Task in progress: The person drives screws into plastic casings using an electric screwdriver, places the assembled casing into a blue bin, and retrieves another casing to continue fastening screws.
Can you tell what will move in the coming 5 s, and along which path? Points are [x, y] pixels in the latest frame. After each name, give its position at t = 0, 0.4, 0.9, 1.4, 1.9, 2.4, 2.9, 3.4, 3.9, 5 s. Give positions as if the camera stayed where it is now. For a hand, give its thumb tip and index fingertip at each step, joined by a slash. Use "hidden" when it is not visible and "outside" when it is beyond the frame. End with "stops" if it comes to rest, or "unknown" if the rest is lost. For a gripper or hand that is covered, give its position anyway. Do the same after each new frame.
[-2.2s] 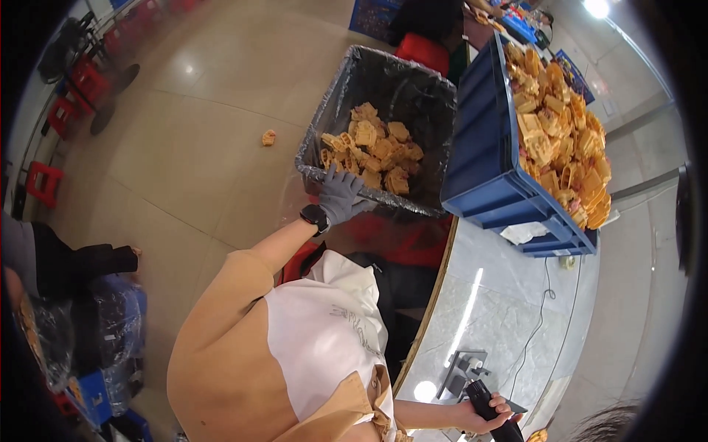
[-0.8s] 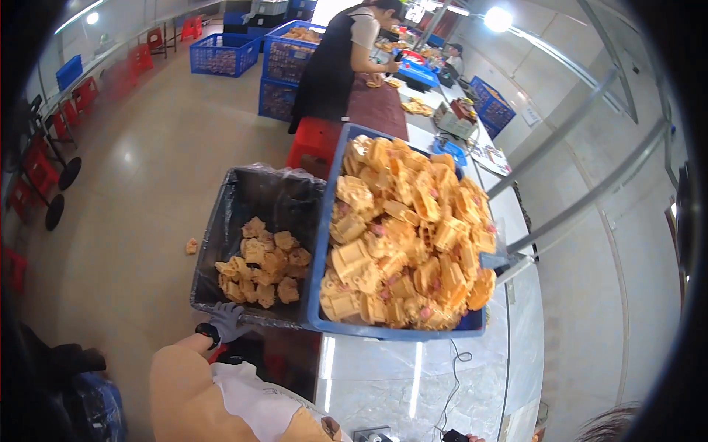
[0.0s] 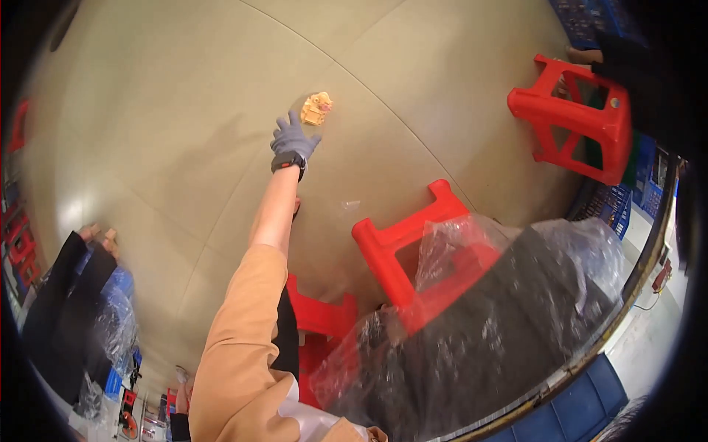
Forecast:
orange plastic casing: [316, 108] [324, 118] [553, 412] hidden hidden hidden hidden hidden hidden hidden
left hand: [320, 140]/[295, 113] [326, 129]/[318, 108] [527, 420]/[583, 384] outside outside unknown
right hand: outside [510, 437]/[507, 435] outside outside outside outside outside outside outside outside

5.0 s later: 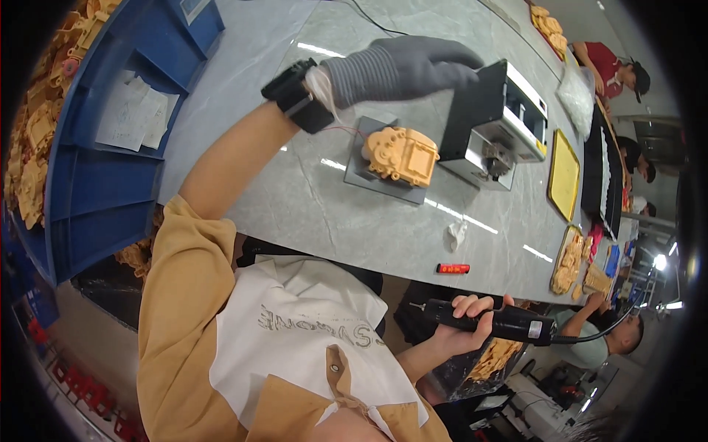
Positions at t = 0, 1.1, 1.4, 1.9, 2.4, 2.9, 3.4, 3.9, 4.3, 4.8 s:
black electric screwdriver: [492, 320] [571, 177] [546, 248] [523, 233] [512, 227] [563, 176] [499, 244] [485, 230] [524, 253] [554, 199]
orange plastic casing: [400, 155] [406, 172] [408, 182] stops
left hand: [471, 82]/[473, 66] [380, 206]/[396, 139] [383, 212]/[403, 146] [389, 213]/[407, 152] [388, 215]/[409, 158] [383, 213]/[408, 159] [389, 214]/[410, 155] stops
right hand: [491, 316]/[509, 292] [547, 147]/[571, 148] [525, 216]/[562, 205] [479, 202]/[522, 189] [466, 197]/[510, 190] [540, 149]/[569, 148] [449, 210]/[512, 192] [424, 196]/[466, 189] [484, 214]/[547, 200] [534, 166]/[563, 167]

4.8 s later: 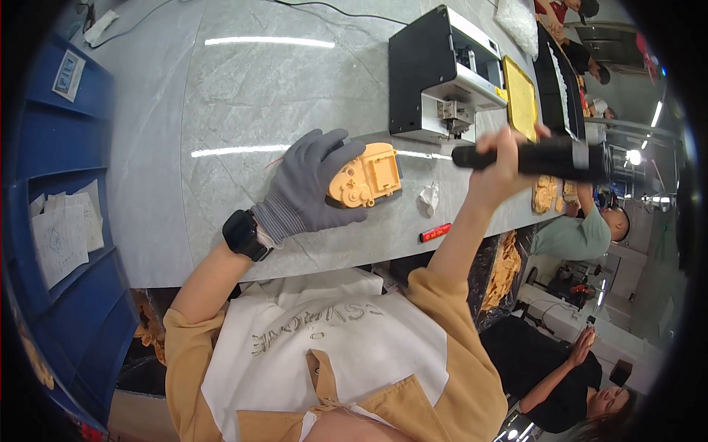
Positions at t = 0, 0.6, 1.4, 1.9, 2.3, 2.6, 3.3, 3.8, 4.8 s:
black electric screwdriver: [533, 158] [483, 127] [473, 129] [525, 219] [514, 259] [513, 266] [491, 214] [499, 225] [505, 257]
orange plastic casing: [365, 176] [365, 177] [362, 180] [365, 174] [358, 169] [384, 221] [157, 372] hidden hidden
left hand: [357, 208]/[358, 144] [359, 206]/[357, 140] [359, 208]/[357, 141] [359, 207]/[356, 142] [370, 190]/[341, 139] [342, 233]/[374, 219] [158, 380]/[152, 365] unknown
right hand: [506, 127]/[537, 120] [401, 116]/[449, 77] [377, 113]/[414, 96] [514, 200]/[545, 153] [512, 251]/[530, 220] [520, 260]/[532, 229] [499, 202]/[505, 176] [505, 212]/[512, 190] [505, 248]/[516, 226]

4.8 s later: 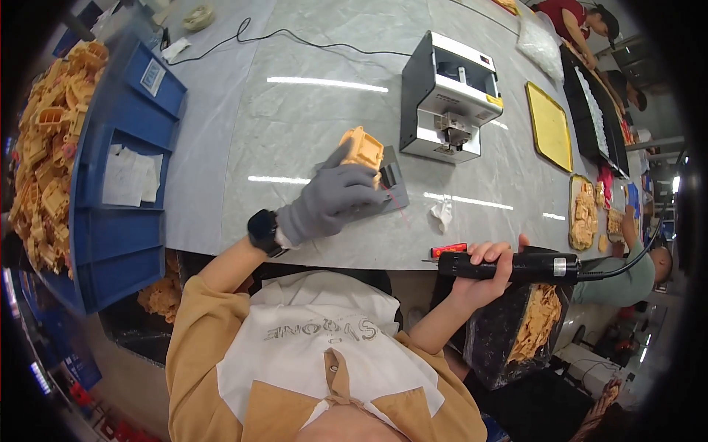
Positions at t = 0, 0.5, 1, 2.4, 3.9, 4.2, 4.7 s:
black electric screwdriver: [511, 266] [511, 269] [510, 268] [507, 262] [490, 212] [483, 210] [474, 209]
orange plastic casing: [361, 158] [366, 170] [367, 188] [365, 184] [381, 193] stops
left hand: [363, 203]/[374, 198] [361, 197]/[375, 160] [353, 206]/[380, 166] [359, 209]/[373, 155] [372, 221]/[372, 157] stops
right hand: [509, 254]/[524, 234] [506, 253]/[522, 236] [505, 255]/[521, 238] [502, 249]/[517, 231] [443, 190]/[486, 159] [432, 187]/[470, 163] [423, 188]/[459, 168]

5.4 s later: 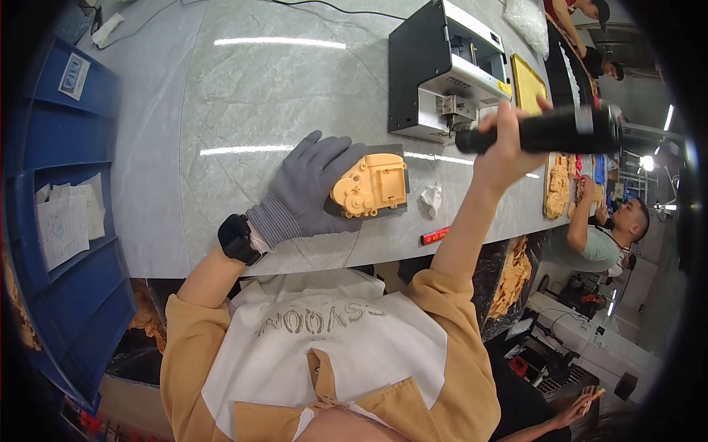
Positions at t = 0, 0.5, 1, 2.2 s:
black electric screwdriver: [540, 131] [482, 239] [469, 247] [499, 181]
right hand: [506, 106]/[540, 100] [421, 214]/[478, 167] [382, 212]/[439, 195] [435, 148]/[491, 112]

